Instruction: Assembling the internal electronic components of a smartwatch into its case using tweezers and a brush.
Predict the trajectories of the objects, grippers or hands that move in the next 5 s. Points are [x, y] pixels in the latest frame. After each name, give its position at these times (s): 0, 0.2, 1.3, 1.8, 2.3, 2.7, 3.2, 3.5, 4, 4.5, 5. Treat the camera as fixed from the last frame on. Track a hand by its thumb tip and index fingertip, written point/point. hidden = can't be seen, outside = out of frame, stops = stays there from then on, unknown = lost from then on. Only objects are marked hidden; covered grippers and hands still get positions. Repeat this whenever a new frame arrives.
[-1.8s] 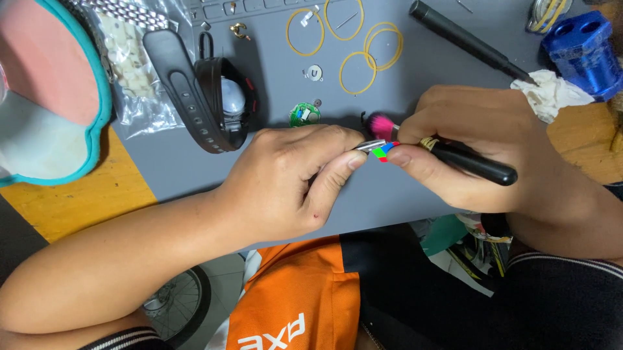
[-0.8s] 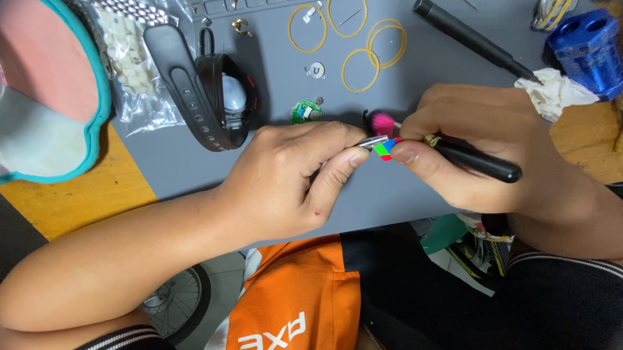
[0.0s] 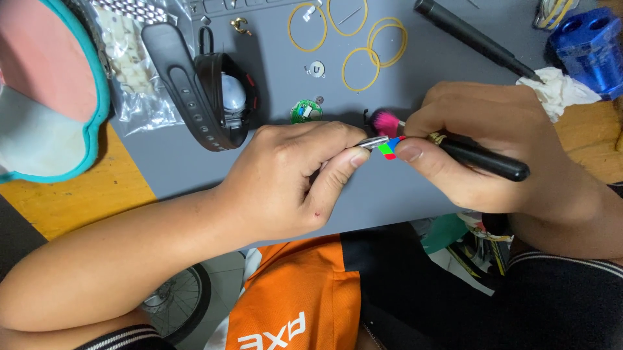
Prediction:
pink-bristled brush with black handle: [449, 146] [449, 146] [542, 137] [468, 164] [476, 182] [463, 96] [462, 104] [460, 102] [458, 104] [459, 104] [488, 165]
metal tweezers: [352, 149] [352, 149] [339, 133] [339, 128] [340, 128] [349, 140] [352, 145] [352, 144] [353, 144] [353, 144] [343, 131]
multicolored display film with green back: [390, 148] [391, 148] [387, 127] [378, 112] [396, 106] [405, 124] [405, 126] [404, 126] [402, 127] [404, 127] [386, 105]
left hand: [360, 152]/[361, 157] [360, 152]/[360, 157] [352, 134]/[355, 147] [350, 130]/[352, 144] [352, 129]/[351, 144] [358, 140]/[339, 166] [363, 147]/[359, 156] [363, 145]/[356, 160] [363, 150]/[360, 160] [363, 148]/[353, 165] [355, 133]/[354, 151]
right hand: [394, 144]/[407, 147] [395, 146]/[404, 148] [511, 146]/[503, 130] [429, 150]/[433, 141] [438, 187]/[429, 170] [406, 139]/[442, 80] [412, 123]/[444, 92] [410, 128]/[437, 90] [408, 129]/[436, 93] [410, 128]/[438, 92] [466, 182]/[444, 159]

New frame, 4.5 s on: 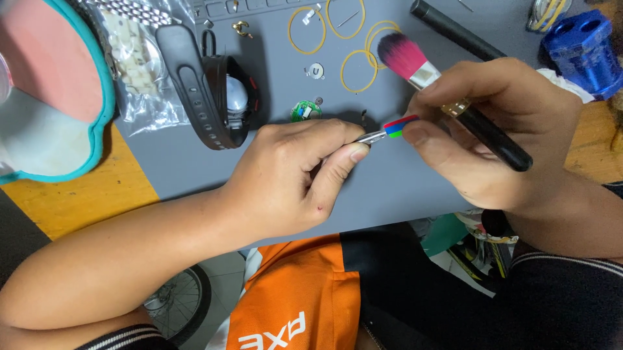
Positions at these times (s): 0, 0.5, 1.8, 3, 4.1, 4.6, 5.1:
pink-bristled brush with black handle: [453, 104] [477, 160] [504, 148] [583, 156] [620, 99] [505, 87] [505, 86]
metal tweezers: [350, 143] [342, 131] [349, 138] [362, 151] [368, 188] [284, 187] hidden
multicolored display film with green back: [400, 126] [382, 105] [397, 107] [413, 130] [419, 196] hidden hidden
left hand: [361, 146]/[351, 163] [352, 132]/[352, 150] [358, 144]/[357, 157] [364, 161]/[365, 165] [341, 166]/[330, 163] unknown
right hand: [406, 128]/[432, 93] [460, 178]/[438, 156] [493, 139]/[497, 127] [571, 174]/[576, 128] outside/[567, 78] [484, 96]/[474, 79] [481, 98]/[469, 76]

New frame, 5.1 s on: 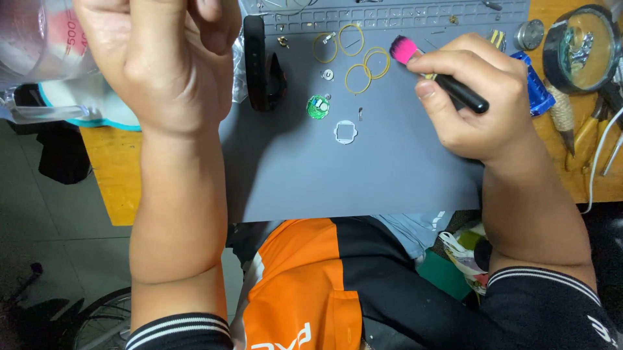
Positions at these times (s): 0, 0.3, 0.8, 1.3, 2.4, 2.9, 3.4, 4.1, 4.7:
pink-bristled brush with black handle: [438, 77] [404, 78] stops
metal tweezers: [242, 23] outside [356, 108] [395, 87] [446, 62] [437, 58] [424, 74] [395, 101] [394, 106]
multicolored display film with green back: hidden hidden [368, 82] [392, 57] [423, 26] [416, 29] [397, 58] [360, 96] [358, 100]
white plastic module frame: [345, 131] [345, 131] hidden hidden [353, 127] [350, 114] [346, 97] [333, 74] [345, 76]
left hand: outside/[172, 8] [198, 9]/[230, 16] [353, 118]/[374, 118] [397, 96]/[414, 79] [327, 138]/[336, 129] [346, 136]/[340, 123] [352, 104]/[340, 98] [338, 84]/[352, 50] [341, 88]/[357, 49]
right hand: [420, 76]/[414, 65] [387, 130]/[390, 66] [392, 132]/[387, 113] [391, 118]/[387, 102] [451, 69]/[443, 80] [442, 66]/[441, 83] [423, 84]/[427, 94] [400, 110]/[407, 118] [402, 114]/[412, 127]

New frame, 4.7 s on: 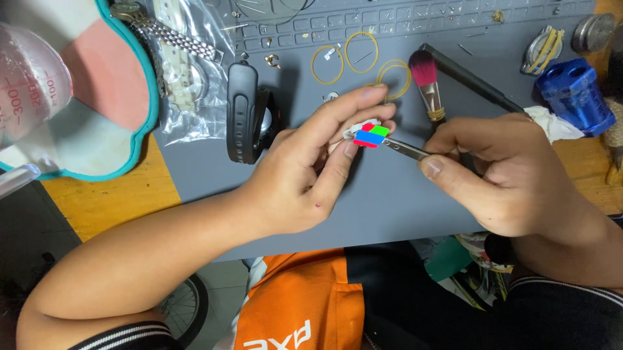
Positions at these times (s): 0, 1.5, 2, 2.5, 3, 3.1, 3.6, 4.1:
metal tweezers: [421, 156] [419, 156] [428, 145] [431, 121] [413, 126] stops
multicolored display film with green back: [371, 135] [371, 136] [355, 122] [355, 135] [386, 178] [390, 178] [396, 173] [392, 171]
white plastic module frame: [358, 129] [370, 133] [353, 121] [354, 132] [385, 176] [390, 175] [387, 168] [384, 168]
left hand: [353, 144]/[375, 91] [364, 150]/[391, 112] [351, 132]/[370, 107] [348, 142]/[375, 116] [381, 182]/[404, 165] [384, 182]/[407, 168] [388, 173]/[393, 164] [384, 171]/[384, 171]
right hand: [428, 158]/[441, 175] [424, 158]/[436, 175] [430, 153]/[433, 155] [432, 127]/[437, 120] [395, 183]/[395, 165] [398, 180]/[398, 168] [396, 180]/[405, 166] [390, 171]/[402, 171]

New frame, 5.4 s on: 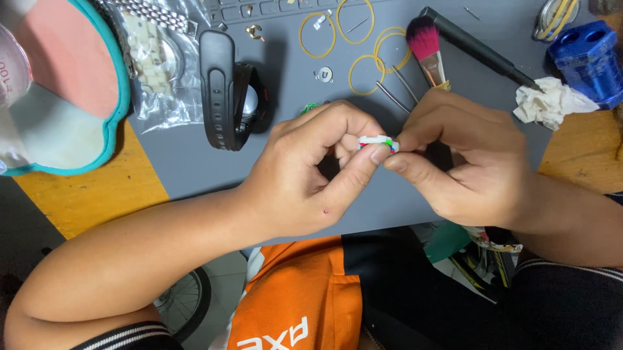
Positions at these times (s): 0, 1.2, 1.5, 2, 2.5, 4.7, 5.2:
pink-bristled brush with black handle: [438, 80] [438, 80] [438, 80] [438, 80] [498, 140] [462, 91] [462, 91]
multicolored display film with green back: [379, 145] [392, 153] [377, 168] [384, 173] [376, 136] [353, 180] [357, 175]
white plastic module frame: [378, 142] [392, 153] [377, 168] [384, 173] [376, 136] [354, 180] [358, 174]
left hand: [382, 149]/[376, 149] [389, 181]/[391, 135] [372, 177]/[387, 145] [379, 206]/[379, 156] [370, 169]/[388, 109] [307, 188]/[348, 149] [306, 174]/[329, 177]
right hand: [387, 157]/[405, 149] [415, 108]/[427, 99] [436, 88]/[446, 61] [444, 85]/[473, 72] [480, 123]/[480, 115] unknown

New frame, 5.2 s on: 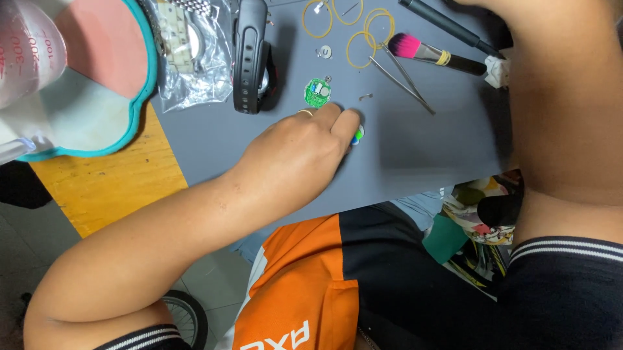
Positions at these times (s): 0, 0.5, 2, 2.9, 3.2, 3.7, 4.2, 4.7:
pink-bristled brush with black handle: [438, 56] [438, 56] [444, 57] [460, 51] [451, 75] [447, 75] [448, 69] [440, 80]
grey rectangular LCD glass: hidden [417, 4] [391, 58] [385, 56] [386, 60] [383, 48] [378, 48] [381, 59]
left hand: [312, 141]/[333, 139] [383, 122]/[386, 76] [409, 78]/[395, 39] [395, 74]/[391, 24] [397, 74]/[394, 28] [395, 81]/[387, 15] [381, 73]/[380, 24] [368, 80]/[384, 34]

